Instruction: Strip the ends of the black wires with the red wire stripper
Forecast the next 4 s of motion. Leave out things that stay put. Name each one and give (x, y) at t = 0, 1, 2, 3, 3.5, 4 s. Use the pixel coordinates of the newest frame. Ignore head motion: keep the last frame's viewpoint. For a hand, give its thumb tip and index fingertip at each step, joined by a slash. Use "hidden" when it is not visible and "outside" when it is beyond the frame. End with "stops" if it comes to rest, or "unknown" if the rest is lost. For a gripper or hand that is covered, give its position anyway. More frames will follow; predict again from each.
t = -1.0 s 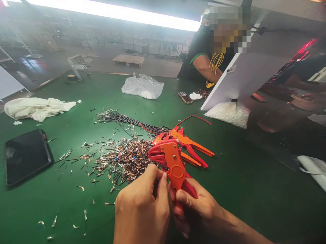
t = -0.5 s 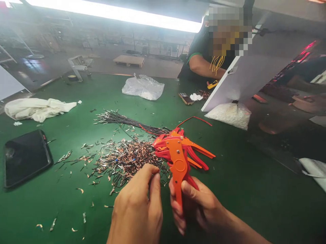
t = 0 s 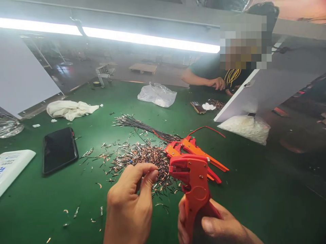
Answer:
red and orange wire stripper: (196, 188) (192, 192) (202, 171) (200, 162) (202, 150) (213, 159)
short black wire: (159, 170) (162, 177) hidden hidden hidden hidden
left hand: (151, 171)/(155, 171) (157, 176)/(163, 181) (150, 170)/(155, 172) (156, 185)/(162, 195) (155, 180)/(159, 188) (157, 181)/(162, 186)
right hand: (204, 226)/(182, 223) (206, 233)/(191, 236) (205, 200)/(184, 189) (196, 187)/(186, 172) (200, 170)/(189, 159) (205, 188)/(192, 169)

